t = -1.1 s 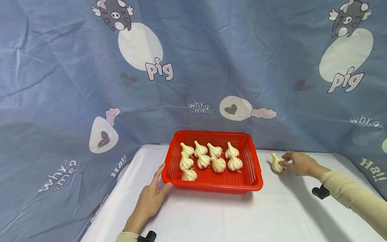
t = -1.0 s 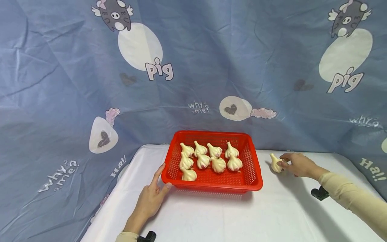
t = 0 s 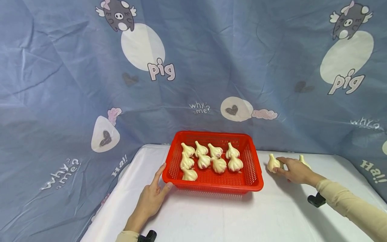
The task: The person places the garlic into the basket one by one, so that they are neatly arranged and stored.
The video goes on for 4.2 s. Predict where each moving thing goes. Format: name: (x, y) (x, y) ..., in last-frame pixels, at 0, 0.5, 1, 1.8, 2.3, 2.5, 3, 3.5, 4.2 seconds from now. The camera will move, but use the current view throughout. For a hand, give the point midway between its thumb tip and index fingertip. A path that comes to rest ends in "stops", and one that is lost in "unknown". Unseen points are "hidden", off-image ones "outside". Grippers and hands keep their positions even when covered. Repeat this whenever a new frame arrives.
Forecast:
white garlic bulb: (274, 165) (274, 155) (268, 148) (260, 159) (262, 158) (266, 153) (261, 140) (239, 143) (218, 155)
right hand: (270, 166) (270, 159) (265, 151) (256, 159) (255, 162) (260, 157) (256, 143) (235, 147) (215, 157)

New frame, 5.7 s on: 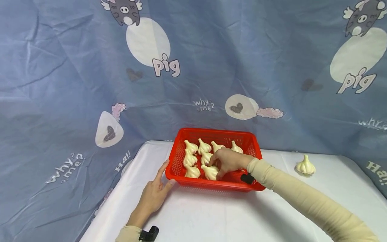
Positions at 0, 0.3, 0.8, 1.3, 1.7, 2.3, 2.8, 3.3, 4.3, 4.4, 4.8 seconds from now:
right hand: (209, 173) (208, 174) (208, 175) (209, 174) (216, 162) (249, 157) (295, 152) (310, 168) (303, 167) stops

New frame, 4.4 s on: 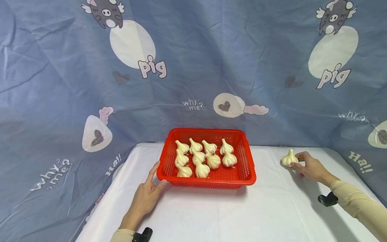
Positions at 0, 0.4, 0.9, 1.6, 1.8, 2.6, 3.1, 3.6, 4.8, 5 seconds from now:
white garlic bulb: (290, 160) (290, 160) (290, 159) (283, 151) (282, 148) (268, 140) (256, 142) (238, 150) (219, 168) (218, 170)
right hand: (289, 161) (290, 160) (289, 158) (281, 150) (279, 148) (267, 142) (255, 144) (236, 151) (218, 167) (217, 168)

